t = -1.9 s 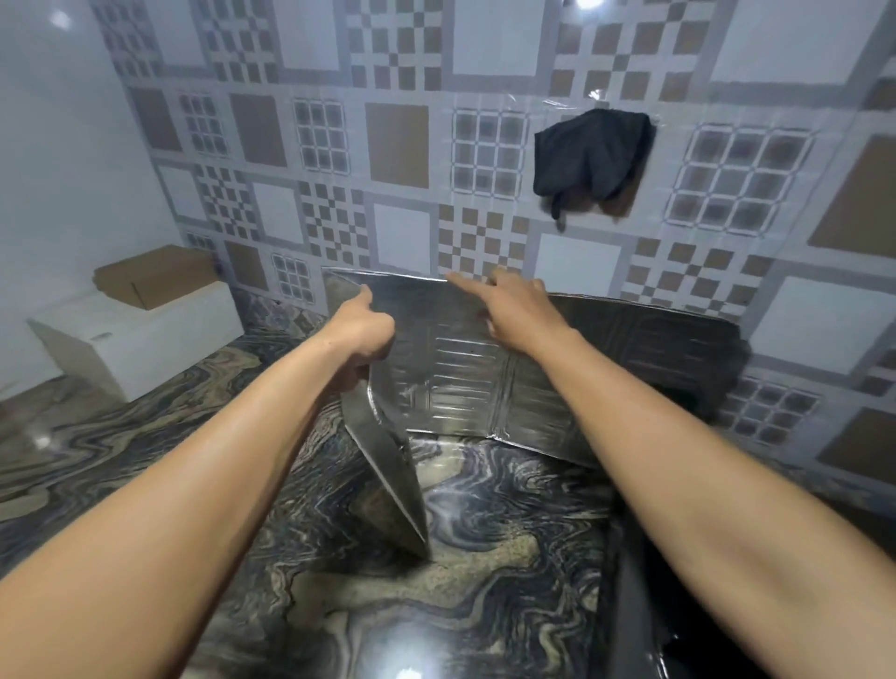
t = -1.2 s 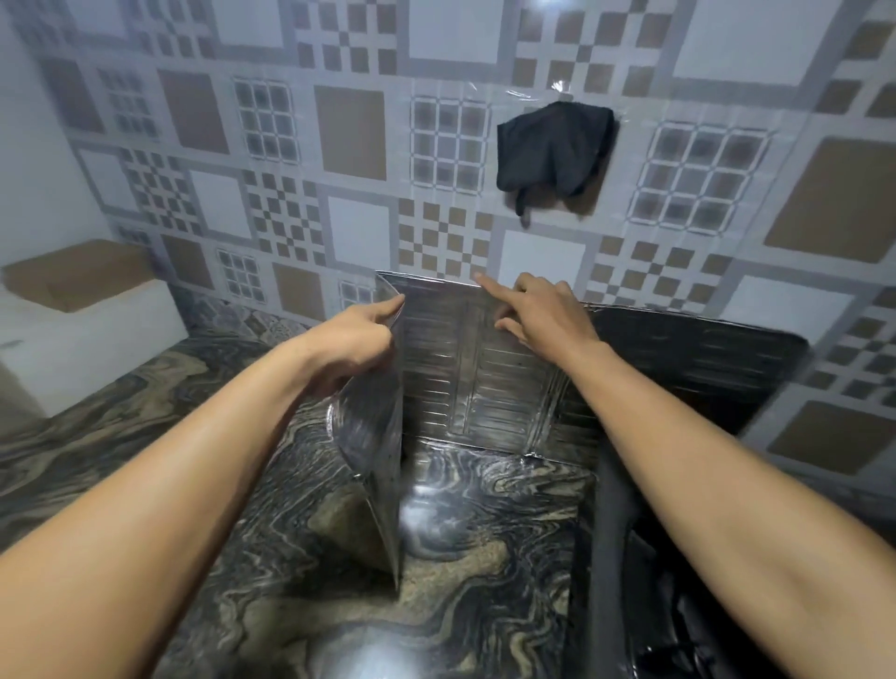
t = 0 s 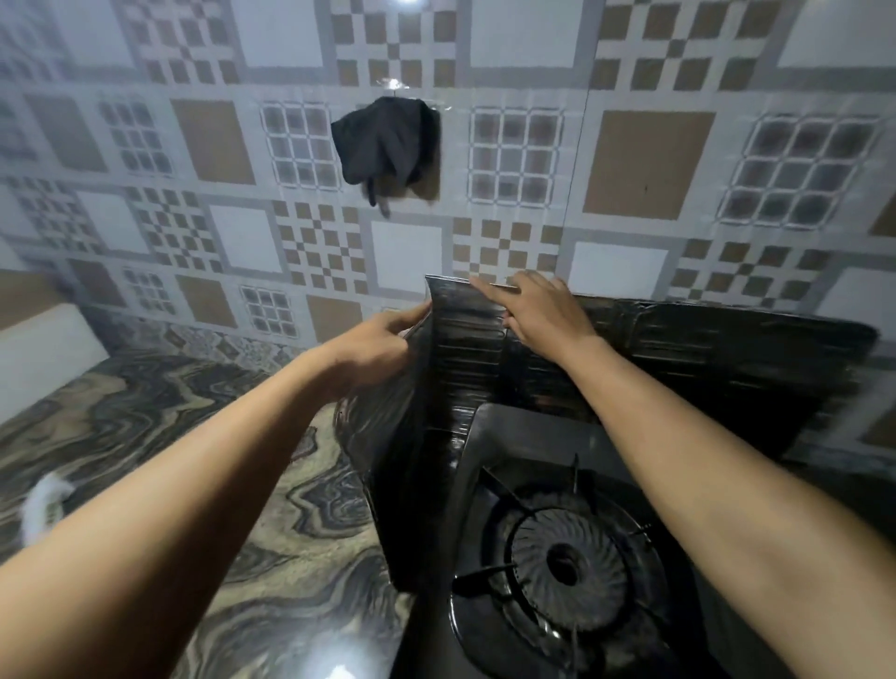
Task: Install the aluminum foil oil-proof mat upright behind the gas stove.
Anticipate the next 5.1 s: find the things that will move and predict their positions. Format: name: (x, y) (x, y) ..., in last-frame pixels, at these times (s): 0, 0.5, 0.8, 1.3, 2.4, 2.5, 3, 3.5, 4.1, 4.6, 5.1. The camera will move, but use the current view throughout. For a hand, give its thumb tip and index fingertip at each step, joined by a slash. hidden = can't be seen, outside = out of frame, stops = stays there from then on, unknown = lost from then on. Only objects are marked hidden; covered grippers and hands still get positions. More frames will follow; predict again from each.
folding aluminum foil splatter guard: (525, 367) (618, 375) (584, 373) (575, 371) (570, 365) (584, 362) (593, 360) (580, 355) (586, 367) (581, 353) (585, 355)
left hand: (421, 360)/(453, 303) (470, 371)/(504, 312) (452, 395)/(476, 382) (456, 381)/(471, 386) (467, 379)/(461, 375) (485, 388)/(458, 389) (479, 337)/(487, 280) (479, 332)/(488, 272) (585, 336)/(555, 278) (667, 326)/(575, 295) (669, 320)/(577, 298)
right hand: (512, 310)/(474, 269) (594, 329)/(566, 281) (514, 330)/(500, 277) (489, 333)/(488, 302) (487, 336)/(471, 259) (508, 313)/(499, 248) (561, 351)/(542, 290) (559, 329)/(538, 287) (684, 365)/(691, 318) (696, 371)/(736, 304) (695, 369)/(740, 309)

